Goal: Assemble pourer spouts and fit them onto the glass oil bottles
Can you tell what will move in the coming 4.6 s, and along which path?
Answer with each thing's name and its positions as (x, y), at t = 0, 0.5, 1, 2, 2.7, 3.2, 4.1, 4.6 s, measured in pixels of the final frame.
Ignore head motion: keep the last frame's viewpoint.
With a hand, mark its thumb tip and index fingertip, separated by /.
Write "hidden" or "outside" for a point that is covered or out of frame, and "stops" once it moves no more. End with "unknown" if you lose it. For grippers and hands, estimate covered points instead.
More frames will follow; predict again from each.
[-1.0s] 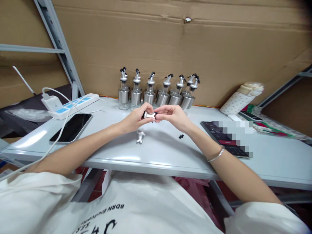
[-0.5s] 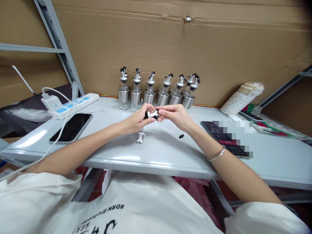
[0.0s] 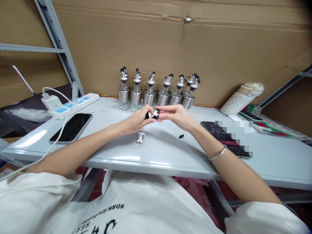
left hand: (155, 119)/(152, 115) (155, 121)/(152, 117) (158, 123)/(153, 118) (157, 121)/(146, 115) (159, 122)/(147, 116) (158, 125)/(146, 118) (154, 122)/(151, 110) (153, 120)/(148, 118)
right hand: (158, 116)/(153, 108) (157, 118)/(152, 109) (154, 120)/(149, 113) (156, 116)/(157, 111) (159, 113)/(156, 109) (154, 119)/(154, 113) (158, 123)/(164, 115) (158, 119)/(164, 113)

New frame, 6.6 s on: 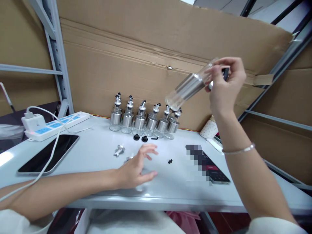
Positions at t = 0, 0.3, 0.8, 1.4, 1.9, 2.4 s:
silver pourer spout with black lever and stopper: (218, 79) (174, 123) (173, 120) (164, 127) (163, 130) (163, 122)
glass oil bottle with steel sleeve: (188, 88) (154, 139) (154, 149) (155, 150) (155, 151) (156, 145)
left hand: (155, 174)/(156, 151) (155, 162)/(145, 135) (156, 166)/(148, 138) (158, 168)/(151, 140) (158, 169)/(153, 142) (152, 168)/(153, 143)
right hand: (184, 88)/(182, 89) (163, 120)/(163, 120) (174, 114)/(169, 114) (165, 114)/(160, 120) (162, 121)/(160, 124) (153, 140)/(161, 134)

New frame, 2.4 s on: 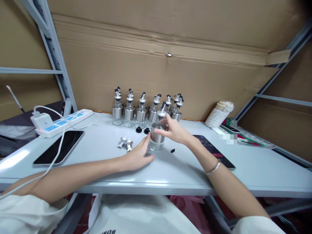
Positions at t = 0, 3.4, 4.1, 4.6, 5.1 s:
silver pourer spout with black lever and stopper: (162, 112) (168, 95) stops
silver pourer spout body: (129, 145) (141, 144) (169, 132) (172, 140) (166, 129)
small black spout cap: (172, 151) (172, 151) (172, 151) (171, 149) (160, 134)
right hand: (153, 130)/(161, 125) (141, 149)/(136, 145) (166, 137)/(168, 139) (174, 152)/(172, 149) (163, 136)/(162, 134)

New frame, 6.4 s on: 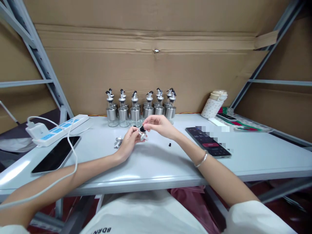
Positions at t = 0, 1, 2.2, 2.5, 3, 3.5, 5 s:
silver pourer spout body: (142, 136) (141, 136) (139, 132) (138, 133) (137, 133) (140, 135) (145, 122)
small black spout cap: (142, 128) (145, 134) (144, 145) (144, 145) (154, 150) (146, 129) hidden
left hand: (140, 129)/(139, 132) (147, 136)/(144, 129) (142, 131)/(140, 132) (140, 130)/(139, 131) (140, 131)/(139, 132) (143, 132)/(142, 134) (131, 124)/(132, 119)
right hand: (143, 127)/(144, 126) (144, 137)/(146, 135) (145, 130)/(146, 131) (145, 148)/(148, 144) (156, 154)/(155, 149) (147, 131)/(146, 131) (149, 123)/(149, 120)

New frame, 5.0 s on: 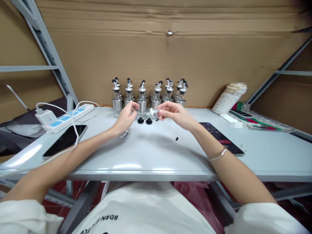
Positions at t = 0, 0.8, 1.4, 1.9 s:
silver pourer spout body: (153, 113) (154, 113) (152, 120) (151, 127)
black round spout stopper: (140, 121) (141, 118) (146, 123) (146, 131)
left hand: (137, 115)/(138, 110) (139, 121)/(145, 117) (145, 128)/(148, 115) (147, 138)/(155, 127)
right hand: (157, 115)/(156, 112) (155, 116)/(157, 112) (153, 120)/(152, 118) (151, 128)/(152, 125)

